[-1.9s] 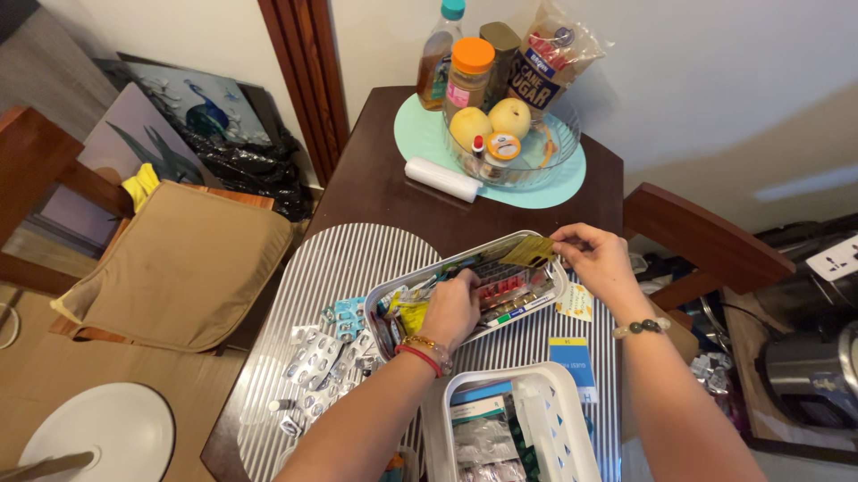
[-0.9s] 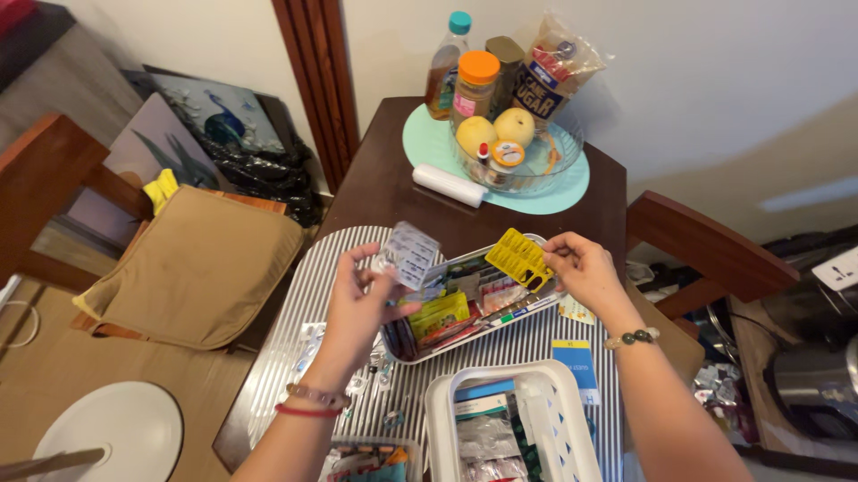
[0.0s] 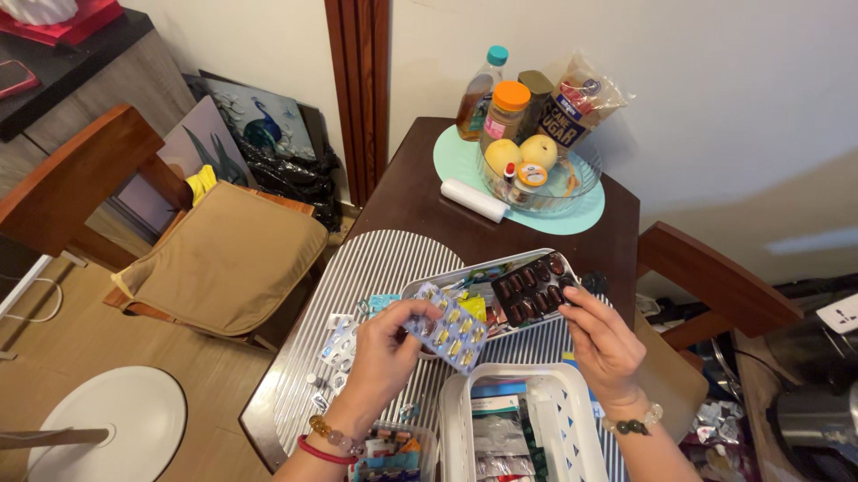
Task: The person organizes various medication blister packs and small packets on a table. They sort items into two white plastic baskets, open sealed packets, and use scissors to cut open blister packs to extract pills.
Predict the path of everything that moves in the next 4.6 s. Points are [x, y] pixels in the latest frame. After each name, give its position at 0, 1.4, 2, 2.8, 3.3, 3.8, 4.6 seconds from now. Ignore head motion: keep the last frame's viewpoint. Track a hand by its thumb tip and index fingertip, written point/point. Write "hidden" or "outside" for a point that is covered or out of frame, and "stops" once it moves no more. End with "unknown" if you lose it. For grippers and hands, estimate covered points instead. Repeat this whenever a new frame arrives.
yellow-backed blister pack of dark capsules: [535, 288] [551, 347] stops
light blue blister pack of capsules: [448, 328] [441, 292] [441, 282] [443, 284] [441, 285] [440, 285] [455, 294]
navy and silver blister pack: hidden [529, 281] [525, 352] stops
silver blister pack of red pills: [525, 285] [525, 285] [525, 285] [526, 278] [518, 295] [522, 309] [522, 309]
left hand: [424, 331]/[439, 315] [433, 297]/[436, 288] [430, 289]/[431, 276] [428, 285]/[426, 271] [428, 285]/[427, 272] [426, 287]/[427, 277] [471, 297]/[463, 262]
right hand: [570, 313]/[567, 303] [576, 283]/[568, 277] [599, 313]/[602, 304] [545, 282]/[543, 278] [542, 299]/[525, 283] [525, 310]/[518, 306] [561, 290]/[547, 286]

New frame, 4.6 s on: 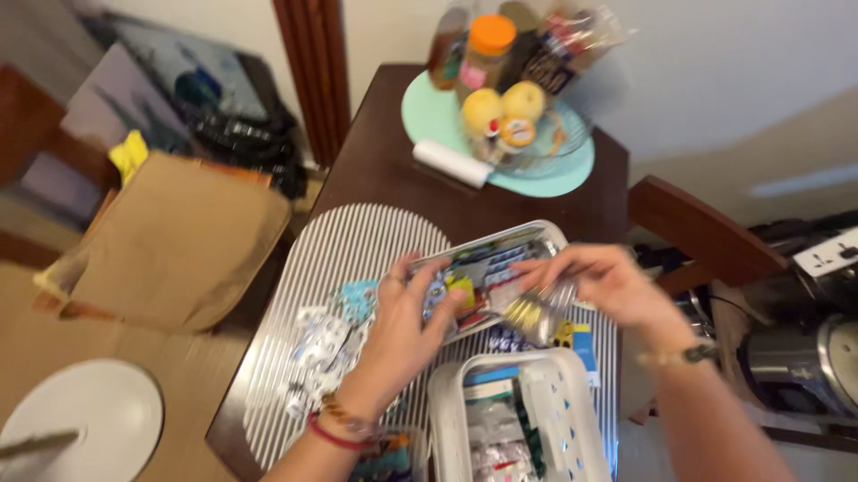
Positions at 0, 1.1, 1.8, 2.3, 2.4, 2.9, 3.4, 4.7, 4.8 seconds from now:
light blue blister pack of capsules: [434, 289] [426, 321] stops
silver blister pack of golden capsules: [536, 313] [441, 363] [334, 389] [311, 400] [313, 401] [327, 401] [331, 408] [332, 429] [331, 427]
blue-handled scissors: hidden [631, 418] [420, 457] [402, 466] [403, 468] [407, 463] [409, 458] [446, 472] [444, 471]
left hand: [454, 295]/[442, 255] [451, 398]/[434, 346] [355, 410]/[323, 370] [333, 416]/[299, 379] [334, 416]/[302, 376] [346, 420]/[315, 373] [351, 427]/[321, 377] [326, 453]/[324, 387] [325, 455]/[323, 386]
right hand: [561, 287]/[544, 282] [637, 443]/[622, 410] outside/[405, 450] outside/[387, 457] outside/[387, 457] outside/[391, 457] outside/[392, 453] outside outside

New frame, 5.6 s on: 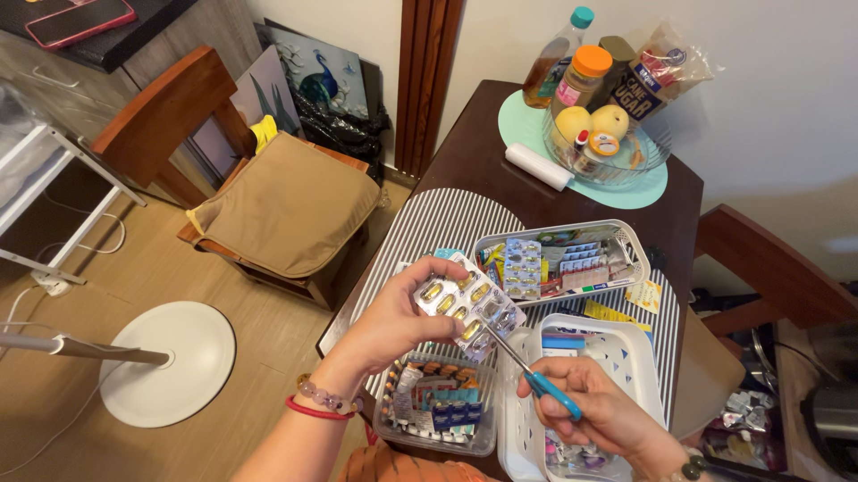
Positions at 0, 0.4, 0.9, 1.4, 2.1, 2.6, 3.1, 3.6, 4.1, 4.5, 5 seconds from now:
silver blister pack of golden capsules: [468, 305] [468, 311] [472, 316] [473, 290] [493, 307] [499, 305] [508, 313] [513, 316] [503, 275] [497, 264] [512, 291]
blue-handled scissors: [532, 376] [529, 383] [526, 386] [523, 378] [575, 357] [579, 357] [568, 363] [569, 368] [596, 317] [555, 306] [582, 306]
left hand: [459, 327]/[465, 279] [460, 331]/[468, 283] [461, 337]/[473, 290] [467, 314]/[462, 270] [499, 345]/[509, 296] [502, 342]/[514, 294] [509, 351]/[524, 301] [510, 358]/[528, 300] [504, 334]/[515, 265] [506, 310]/[512, 257] [500, 294]/[512, 278]
right hand: [543, 397]/[526, 394] [535, 408]/[524, 401] [532, 413]/[519, 405] [539, 420]/[505, 393] [600, 389]/[564, 359] [608, 386]/[571, 360] [594, 387]/[559, 366] [592, 402]/[560, 375] [573, 357]/[568, 318] [526, 327]/[538, 304] [556, 315]/[575, 286]

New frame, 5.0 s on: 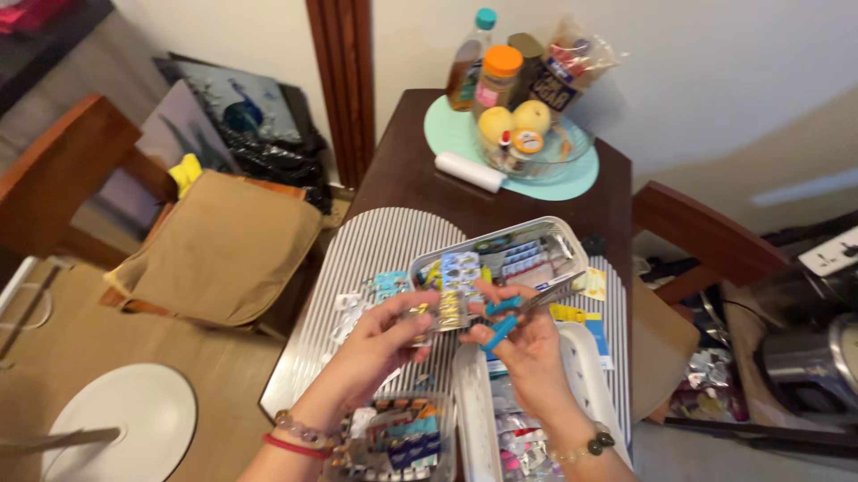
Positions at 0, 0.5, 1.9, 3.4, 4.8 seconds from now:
silver blister pack of golden capsules: [440, 313] [539, 241] hidden hidden hidden
silver blister pack of red pills: [531, 276] hidden [553, 244] [545, 252] [539, 257]
blue-handled scissors: [511, 316] [589, 238] [590, 217] [570, 224] [622, 259]
left hand: [426, 321]/[439, 299] [528, 239]/[537, 241] [511, 262]/[513, 262] [511, 261]/[506, 262] [513, 241]/[509, 238]
right hand: [486, 330]/[502, 296] [575, 251]/[585, 223] [584, 233]/[591, 216] [575, 236]/[567, 218] [609, 276]/[611, 257]

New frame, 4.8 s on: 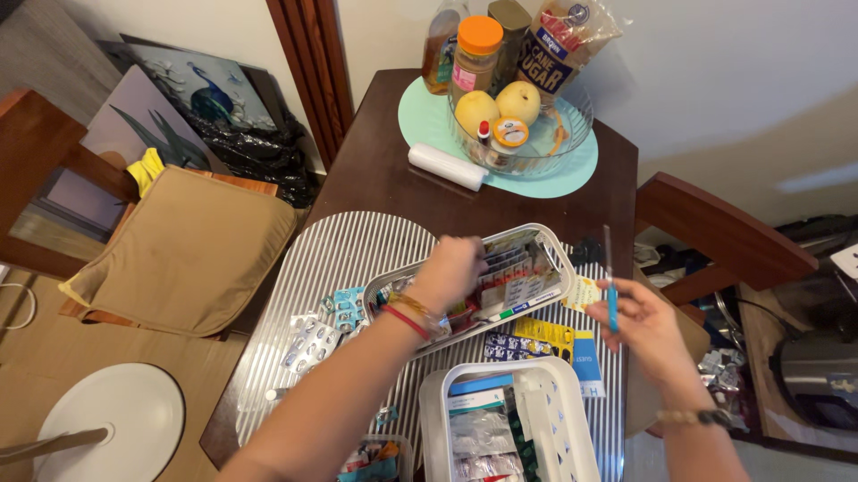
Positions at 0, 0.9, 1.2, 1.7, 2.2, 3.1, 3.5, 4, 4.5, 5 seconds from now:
yellow-backed blister pack of dark capsules: [544, 335] [544, 335] [544, 335] [528, 339] [533, 335] [497, 372] [435, 429] [333, 374] [312, 396] outside
blue-handled scissors: [611, 288] [625, 343] [629, 353] [568, 346] [580, 324] [643, 367] [552, 389] [447, 448] [427, 463] outside
left hand: [483, 265]/[479, 261] [450, 340]/[456, 335] [452, 342]/[458, 328] [491, 357]/[489, 351] [485, 371]/[482, 365] [479, 394]/[478, 364] [418, 405]/[437, 366] [357, 385]/[323, 320] [347, 408]/[297, 331] [332, 474]/[316, 474]
right hand: [595, 309]/[599, 284] [610, 357]/[611, 335] [610, 367]/[614, 347] [564, 349]/[564, 338] [566, 347]/[580, 317] [576, 379]/[605, 352] [501, 400]/[527, 371] outside/[419, 421] outside/[393, 444] outside

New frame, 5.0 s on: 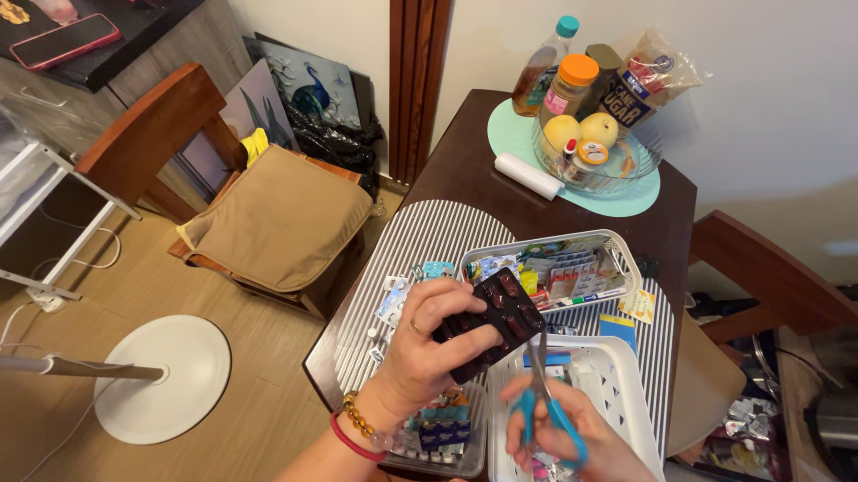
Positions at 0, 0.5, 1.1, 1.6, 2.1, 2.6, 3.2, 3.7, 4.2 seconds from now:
yellow-backed blister pack of dark capsules: [491, 321] [487, 343] [492, 350] [492, 349] [494, 323] [481, 334] [475, 329] [495, 357] [493, 346]
blue-handled scissors: [540, 391] [550, 408] [546, 413] [544, 410] [544, 395] [527, 394] [528, 405] [619, 362] [618, 354]
left hand: [486, 347]/[493, 332] [468, 364]/[484, 354] [474, 376]/[491, 365] [474, 375]/[489, 363] [445, 316]/[452, 282] [482, 354]/[462, 303] [471, 344]/[466, 321] [471, 384]/[476, 362] [489, 362]/[484, 340]
right hand: [537, 433]/[507, 401] [543, 460]/[525, 423] [541, 469]/[518, 425] [539, 462]/[527, 432] [524, 438]/[530, 415] [507, 427]/[513, 415] [521, 468]/[513, 424] [564, 394]/[574, 350] [555, 375]/[579, 326]

